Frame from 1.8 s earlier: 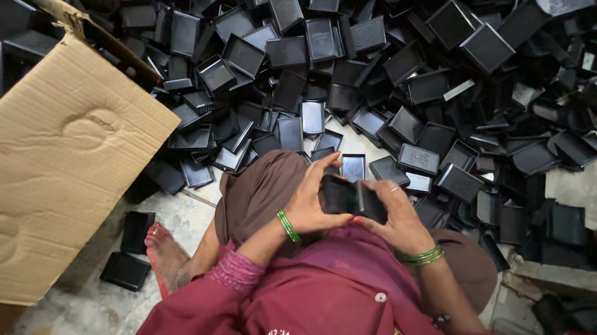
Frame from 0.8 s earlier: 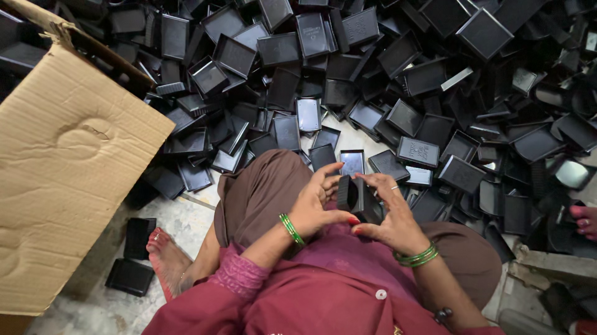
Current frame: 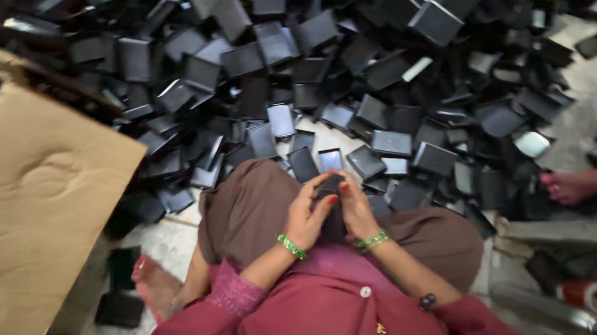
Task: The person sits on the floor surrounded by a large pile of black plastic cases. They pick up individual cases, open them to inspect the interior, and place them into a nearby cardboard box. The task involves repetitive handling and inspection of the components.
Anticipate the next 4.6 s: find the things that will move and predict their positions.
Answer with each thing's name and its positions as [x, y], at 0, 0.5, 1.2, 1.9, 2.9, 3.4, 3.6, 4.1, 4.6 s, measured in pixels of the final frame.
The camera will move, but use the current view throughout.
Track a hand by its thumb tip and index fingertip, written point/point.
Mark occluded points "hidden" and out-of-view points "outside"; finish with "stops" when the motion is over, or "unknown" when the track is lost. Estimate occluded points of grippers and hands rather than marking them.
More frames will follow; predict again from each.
black plastic two-part case: [329, 194] [331, 192] [151, 127] hidden hidden hidden hidden hidden hidden
black plastic case half: hidden hidden hidden hidden [327, 135] [318, 195] [319, 186] [323, 179] [316, 183]
ribbed black plastic case half: hidden hidden hidden hidden hidden hidden hidden [374, 88] [350, 158]
left hand: [334, 199]/[326, 174] [330, 215]/[322, 195] [163, 145]/[155, 147] [302, 129]/[295, 125] [337, 133]/[322, 135] [320, 171]/[321, 176] [321, 165]/[326, 172] [321, 154]/[330, 165] [320, 161]/[327, 157]
right hand: [346, 187]/[333, 176] [349, 175]/[343, 172] [381, 159]/[367, 171] [338, 163]/[346, 156] [325, 149]/[343, 128] [344, 154]/[346, 145] [362, 114]/[372, 90] [380, 96]/[379, 68] [363, 163]/[365, 147]

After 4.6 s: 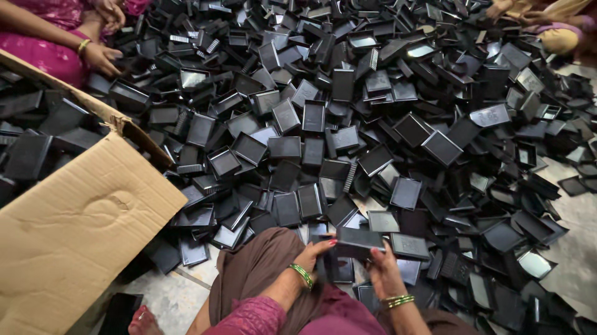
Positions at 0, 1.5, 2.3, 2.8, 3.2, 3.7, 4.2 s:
black plastic case half: [324, 262] [345, 253] [352, 263] [348, 266] [340, 268] [350, 276] [362, 269]
ribbed black plastic case half: [359, 243] [357, 252] [362, 263] [352, 264] [344, 266] [354, 273] [365, 267]
left hand: [331, 241]/[337, 238] [360, 259]/[352, 232] [372, 284]/[361, 238] [346, 248]/[341, 244] [345, 251]/[333, 248] [353, 259]/[338, 258] [355, 261]/[337, 256]
right hand: [372, 251]/[374, 235] [346, 284]/[366, 241] [349, 302]/[367, 248] [373, 271]/[361, 262] [358, 276]/[357, 267] [360, 275]/[361, 266] [385, 263]/[370, 257]

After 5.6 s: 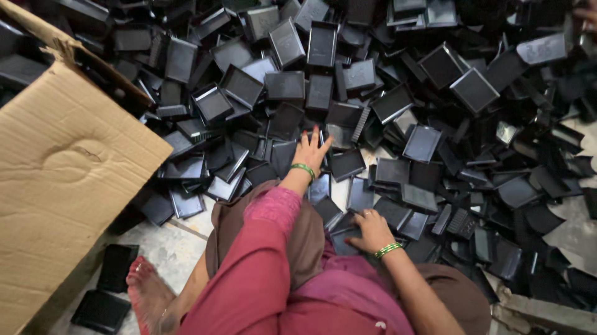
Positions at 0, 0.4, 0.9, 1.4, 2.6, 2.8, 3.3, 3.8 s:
black plastic case half: [314, 141] [349, 191] [344, 198] [349, 208] [354, 216] [353, 216] [351, 213] [358, 212]
ribbed black plastic case half: [347, 234] [361, 188] [363, 201] [357, 202] [361, 209] [359, 210] [356, 208] [364, 206]
left hand: [322, 171]/[335, 132] [347, 211]/[361, 164] [356, 215]/[328, 167] [355, 230]/[344, 181] [356, 244]/[353, 184] [353, 244]/[350, 185] [347, 238]/[344, 186] [356, 235]/[346, 181]
right hand: [347, 238]/[354, 218] [359, 175]/[354, 164] [362, 196]/[352, 172] [367, 211]/[362, 176] [368, 230]/[366, 185] [369, 232]/[365, 186] [352, 228]/[361, 185] [371, 229]/[368, 183]

